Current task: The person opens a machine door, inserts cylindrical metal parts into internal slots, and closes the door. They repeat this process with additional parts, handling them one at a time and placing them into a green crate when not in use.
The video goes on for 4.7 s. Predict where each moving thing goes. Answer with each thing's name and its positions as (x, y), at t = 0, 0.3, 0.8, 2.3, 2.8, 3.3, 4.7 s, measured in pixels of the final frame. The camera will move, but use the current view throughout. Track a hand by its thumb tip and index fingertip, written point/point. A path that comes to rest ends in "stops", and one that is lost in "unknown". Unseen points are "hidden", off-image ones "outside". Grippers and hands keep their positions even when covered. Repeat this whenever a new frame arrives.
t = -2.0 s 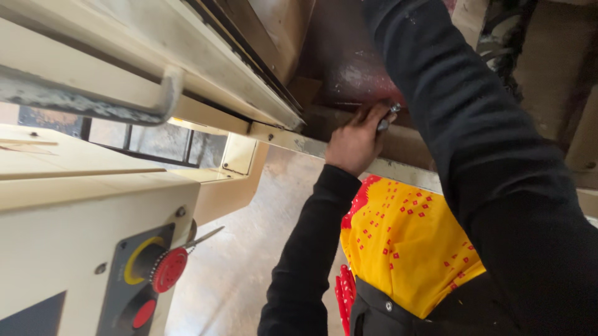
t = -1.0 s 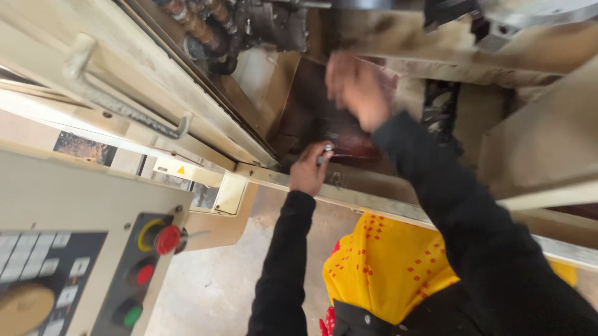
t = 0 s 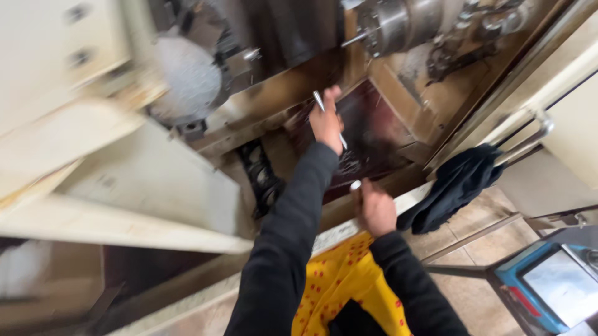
machined steel rod: (330, 119) (341, 71) (322, 194) (327, 235) (330, 232) (333, 225) hidden
machined steel rod: (354, 39) (354, 39) (332, 192) (331, 227) (333, 224) (335, 218) hidden
steel rod blank: (356, 189) (356, 192) (362, 184) hidden hidden hidden (360, 27)
left hand: (329, 87)/(342, 92) (336, 40)/(344, 51) (330, 188)/(334, 188) (328, 240)/(329, 223) (330, 237)/(331, 221) (332, 232)/(332, 216) (337, 229)/(334, 220)

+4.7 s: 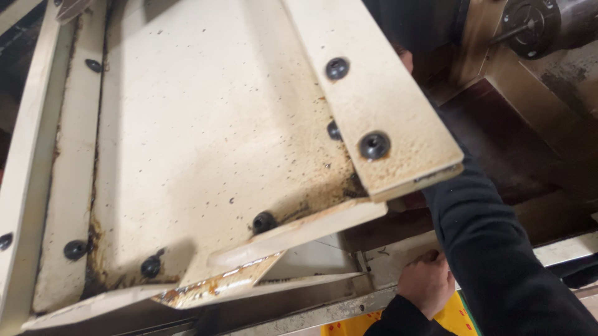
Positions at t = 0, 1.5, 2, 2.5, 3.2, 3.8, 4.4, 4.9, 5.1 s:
machined steel rod: hidden (352, 296) outside outside outside outside outside outside outside
machined steel rod: hidden (353, 286) hidden hidden outside outside outside outside outside
cream sliding machine door with windows: hidden outside outside outside outside outside outside (282, 334) (282, 334)
cream sliding machine door with windows: hidden (478, 189) hidden hidden (384, 184) (446, 206) (387, 160) stops
left hand: (451, 271)/(447, 259) (359, 302)/(346, 283) outside outside outside outside outside/(291, 335) outside outside
right hand: (356, 58)/(352, 60) (507, 202)/(501, 206) unknown

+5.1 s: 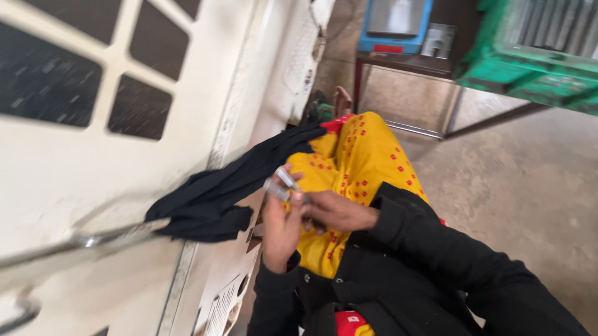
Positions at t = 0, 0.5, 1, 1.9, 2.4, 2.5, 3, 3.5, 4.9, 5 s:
machined steel rod: (293, 186) (410, 118) outside outside outside outside outside (378, 38) (213, 149) (213, 150)
machined steel rod: (278, 191) (274, 128) (225, 126) (228, 126) (227, 125) (226, 125) (226, 124) (226, 122) (413, 3) (415, 3)
left hand: (291, 191)/(294, 179) (280, 137)/(285, 125) (225, 135)/(225, 122) (227, 135)/(225, 121) (227, 135)/(224, 121) (227, 135)/(224, 122) (226, 134)/(223, 120) (230, 134)/(228, 124) (217, 142)/(220, 136) (217, 142)/(220, 136)
right hand: (299, 209)/(299, 218) (410, 121)/(417, 118) (406, 13)/(408, 6) (408, 21)/(418, 12) (405, 7)/outside (405, 6)/outside (399, 11)/outside (367, 55)/(371, 58) (398, 26)/(409, 16) (399, 27)/(410, 18)

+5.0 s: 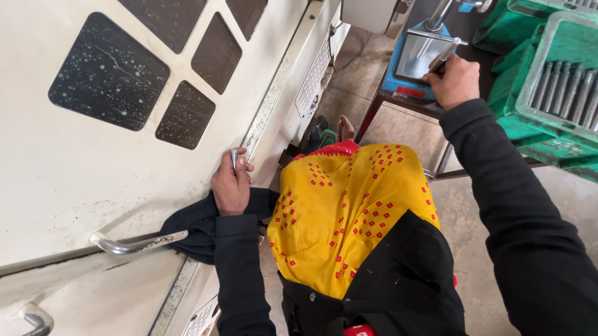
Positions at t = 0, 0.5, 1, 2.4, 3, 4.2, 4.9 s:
machined steel rod: (235, 163) (235, 164) (235, 164) (332, 193) (366, 227) (350, 227) (348, 236)
machined steel rod: (443, 58) (447, 41) (447, 35) (381, 174) (380, 203) (384, 220) (374, 214)
left hand: (241, 156)/(244, 150) (242, 159)/(244, 152) (242, 158)/(244, 151) (317, 163)/(332, 153) (344, 203)/(377, 178) (349, 237)/(350, 226) (339, 241)/(337, 223)
right hand: (424, 76)/(436, 70) (428, 60)/(443, 54) (427, 53)/(441, 47) (379, 181)/(378, 185) (382, 222)/(369, 218) (376, 239)/(378, 222) (389, 215)/(360, 228)

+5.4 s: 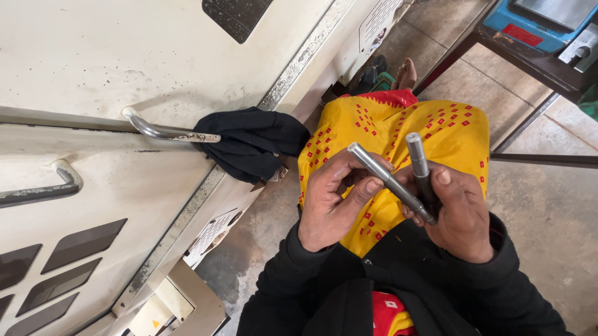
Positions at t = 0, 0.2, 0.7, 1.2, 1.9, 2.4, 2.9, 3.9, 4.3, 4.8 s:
machined steel rod: (392, 183) (381, 166) (377, 169) (375, 169) (343, 185) (337, 185) (340, 184) outside (524, 181) (539, 158)
machined steel rod: (420, 168) (411, 166) (368, 149) (391, 158) (393, 190) (387, 193) (380, 190) outside (530, 188) (549, 165)
flat metal snap gauge: (582, 49) (582, 49) (582, 49) (582, 49) (582, 49) (582, 49) (582, 49) (582, 49) (551, 53) (512, 109)
left hand: (380, 184)/(383, 165) (376, 176)/(381, 156) (359, 158)/(374, 126) (323, 153)/(362, 136) (315, 163)/(360, 158) (312, 166)/(359, 160) (320, 173)/(363, 165) (516, 119)/(520, 104) (547, 81)/(535, 67) (497, 102)/(492, 107)
right hand: (445, 171)/(401, 179) (405, 187)/(396, 169) (377, 183)/(386, 154) (410, 191)/(400, 178) (412, 202)/(412, 181) (408, 205)/(405, 185) (403, 199)/(398, 181) outside (516, 179)/(506, 182) (518, 162)/(515, 154)

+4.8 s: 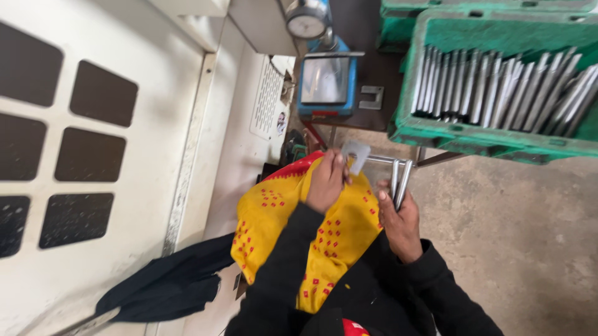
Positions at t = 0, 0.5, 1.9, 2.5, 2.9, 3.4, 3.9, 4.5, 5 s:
machined steel rod: (393, 183) (318, 224) (291, 252) (307, 252) (282, 256) (273, 258) (291, 255) (276, 257) (292, 259)
machined steel rod: (403, 185) (320, 216) (304, 246) (306, 244) (297, 248) (277, 253) (299, 239) (289, 246) (300, 244)
flat metal snap gauge: (354, 157) (292, 229) (267, 265) (268, 260) (261, 268) (269, 260) (268, 265) (264, 261) (269, 266)
left hand: (343, 156)/(347, 158) (284, 221)/(298, 197) (270, 242)/(285, 240) (267, 239)/(281, 236) (264, 245)/(279, 242) (268, 237)/(281, 233) (267, 243)/(282, 241) (260, 242)/(277, 239) (266, 245)/(282, 242)
right hand: (380, 194)/(379, 186) (313, 231)/(315, 215) (301, 260)/(305, 249) (292, 266)/(302, 244) (290, 266)/(294, 254) (282, 269)/(272, 247) (295, 262)/(296, 249) (282, 261)/(284, 248) (292, 267)/(294, 250)

